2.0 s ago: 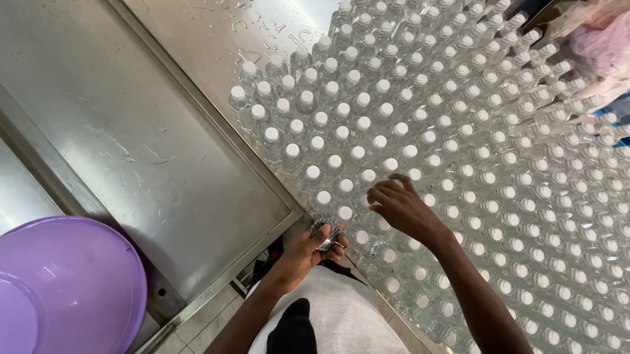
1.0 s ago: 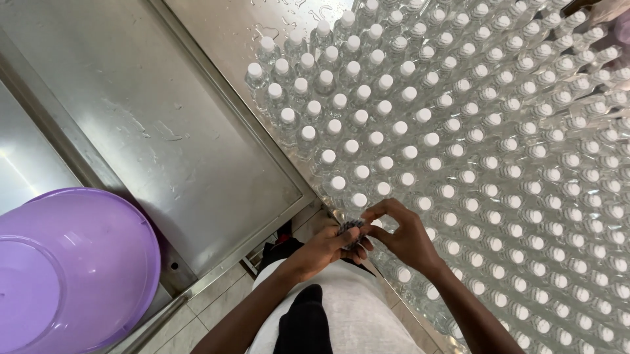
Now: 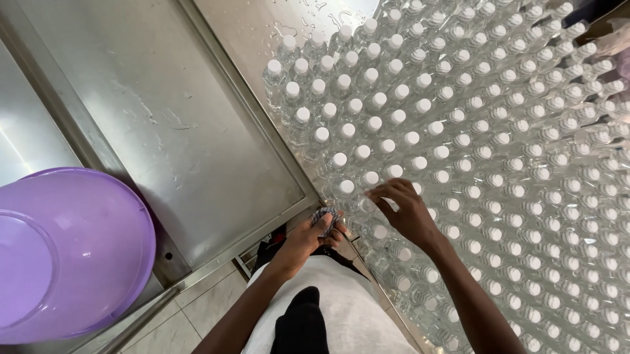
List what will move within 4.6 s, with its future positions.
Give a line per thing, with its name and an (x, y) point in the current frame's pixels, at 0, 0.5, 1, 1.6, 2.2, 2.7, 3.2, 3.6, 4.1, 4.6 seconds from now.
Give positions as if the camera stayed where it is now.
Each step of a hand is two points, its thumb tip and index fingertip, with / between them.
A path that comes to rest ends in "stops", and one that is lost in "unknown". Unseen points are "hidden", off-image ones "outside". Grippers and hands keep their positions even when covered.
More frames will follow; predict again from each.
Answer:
stack of printed plastic cap seals: (326, 220) (329, 219) (325, 218) (330, 219) (340, 232) (308, 212) (292, 207) (278, 196) (305, 202) (336, 223)
left hand: (329, 216)/(342, 215) (331, 214)/(345, 213) (330, 213)/(344, 212) (333, 213)/(348, 213) (344, 225)/(363, 233) (311, 206)/(330, 216) (291, 201)/(312, 203) (277, 187)/(298, 191) (308, 194)/(329, 205) (343, 217)/(355, 237)
right hand: (374, 199)/(369, 195) (366, 216)/(371, 209) (368, 215)/(370, 209) (367, 214)/(361, 202) (353, 231)/(349, 219) (346, 183)/(343, 175) (343, 193)/(347, 184) (343, 194)/(339, 184) (345, 201)/(344, 181) (352, 224)/(350, 205)

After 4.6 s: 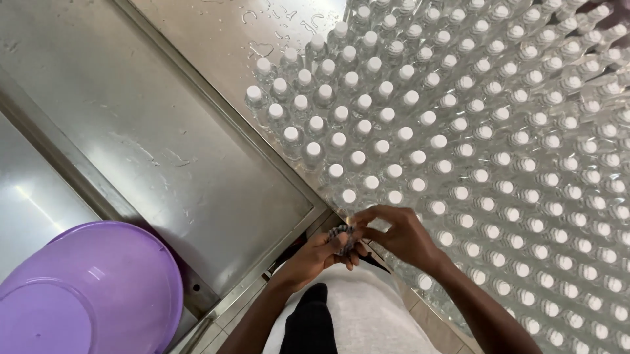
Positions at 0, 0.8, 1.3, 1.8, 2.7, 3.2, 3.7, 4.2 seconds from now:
stack of printed plastic cap seals: (342, 238) (321, 214) (317, 211) (335, 213) (357, 214) (329, 204) (329, 200) (356, 208)
clear plastic cap seal: (351, 224) (368, 174) (372, 179) (372, 179) hidden hidden hidden hidden
left hand: (347, 232)/(363, 248) (321, 207)/(344, 214) (317, 204)/(338, 207) (335, 205)/(355, 210) (359, 207)/(376, 204) (324, 196)/(349, 195) (326, 192)/(349, 192) (356, 200)/(377, 211)
right hand: (358, 236)/(352, 218) (374, 175)/(364, 168) (377, 191)/(369, 181) (376, 192)/(367, 180) (407, 172)/(403, 163) (395, 183)/(398, 175) (392, 183)/(383, 161) (364, 206)/(363, 191)

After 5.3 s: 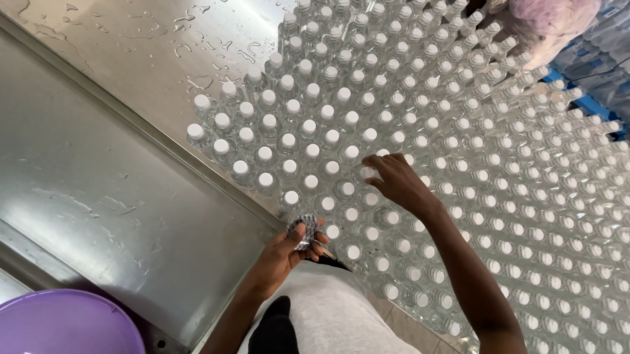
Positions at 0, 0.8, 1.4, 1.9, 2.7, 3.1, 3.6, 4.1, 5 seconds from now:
stack of printed plastic cap seals: (304, 231) (322, 245) (320, 241) (302, 234) stops
clear plastic cap seal: hidden hidden (340, 217) (382, 150) (386, 149) (387, 143) (387, 156) (389, 158) hidden
left hand: (300, 226)/(323, 222) (324, 238)/(344, 244) (320, 235)/(337, 249) (300, 230)/(320, 224) stops
right hand: (365, 182)/(363, 166) (333, 239)/(327, 229) (347, 223)/(339, 207) (385, 147)/(378, 139) (391, 146)/(386, 138) (393, 141)/(391, 130) (388, 164)/(384, 157) (386, 164)/(385, 157) (381, 178)/(401, 134)

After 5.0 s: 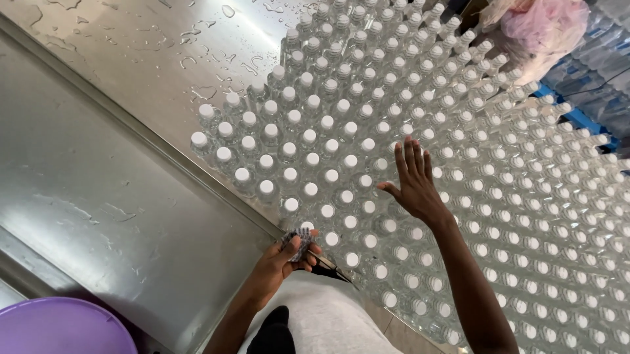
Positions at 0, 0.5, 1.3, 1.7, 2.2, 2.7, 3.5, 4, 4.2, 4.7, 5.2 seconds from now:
clear plastic cap seal: hidden hidden (344, 181) (367, 141) (371, 145) hidden hidden hidden hidden hidden hidden
clear plastic cap seal: hidden hidden hidden hidden hidden hidden (332, 196) (352, 159) (355, 161) hidden hidden
right hand: (379, 187)/(398, 144) (347, 217)/(346, 187) (349, 183)/(347, 171) (369, 137)/(363, 132) (366, 151)/(370, 142) (361, 162)/(357, 144) (342, 193)/(335, 185) (353, 160)/(348, 153) (351, 169)/(353, 165) (347, 176)/(339, 166) (313, 239)/(306, 222)

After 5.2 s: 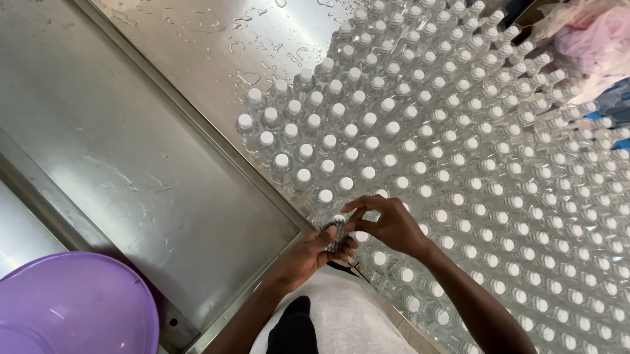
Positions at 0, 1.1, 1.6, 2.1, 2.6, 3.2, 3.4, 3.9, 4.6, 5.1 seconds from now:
stack of printed plastic cap seals: (335, 234) (315, 232) (326, 228) (325, 233) (311, 230) (311, 230) (312, 228) (314, 235) (292, 232) (288, 232)
clear plastic cap seal: (344, 218) (370, 171) hidden hidden hidden hidden hidden hidden hidden hidden
clear plastic cap seal: hidden hidden hidden (334, 220) (342, 182) (347, 184) (342, 181) hidden hidden hidden
clear plastic cap seal: hidden hidden hidden hidden hidden hidden hidden (321, 220) (321, 193) (321, 190)
left hand: (333, 226)/(354, 237) (310, 223)/(333, 221) (322, 219)/(344, 222) (324, 224)/(345, 234) (305, 220)/(329, 222) (305, 219)/(327, 219) (307, 217)/(329, 218) (313, 225)/(335, 231) (288, 224)/(312, 224) (285, 224)/(309, 227)
right hand: (347, 230)/(342, 213) (368, 184)/(365, 168) (346, 219)/(345, 198) (340, 223)/(334, 212) (346, 179)/(338, 174) (346, 193)/(347, 187) (342, 201)/(343, 184) (327, 225)/(320, 209) (324, 188)/(319, 185) (325, 185)/(319, 180)

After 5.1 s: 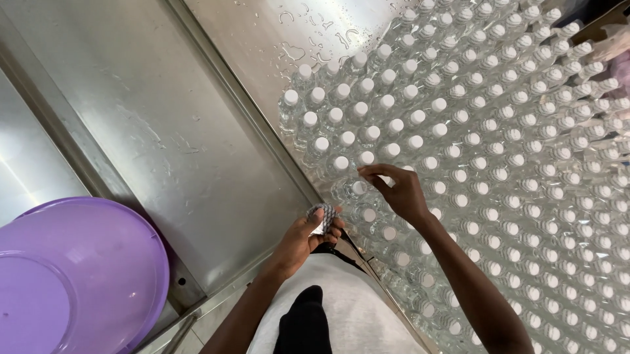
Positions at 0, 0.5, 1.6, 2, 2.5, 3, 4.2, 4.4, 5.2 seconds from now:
stack of printed plastic cap seals: (321, 218) (320, 217) (324, 214) (340, 217) (328, 213) (311, 210) (311, 208) (310, 209) (331, 214)
clear plastic cap seal: hidden hidden hidden hidden (345, 188) (335, 157) (341, 163) (343, 164) hidden
left hand: (320, 210)/(342, 217) (319, 209)/(338, 208) (323, 204)/(343, 206) (340, 208)/(361, 217) (326, 204)/(348, 215) (307, 201)/(328, 201) (309, 198)/(332, 208) (308, 198)/(330, 206) (333, 207)/(353, 210)
right hand: (365, 177)/(360, 172) (365, 183)/(356, 177) (356, 197)/(353, 182) (348, 221)/(343, 202) (353, 191)/(346, 178) (338, 155)/(334, 142) (345, 172)/(346, 168) (342, 174)/(345, 168) (342, 214)/(336, 197)

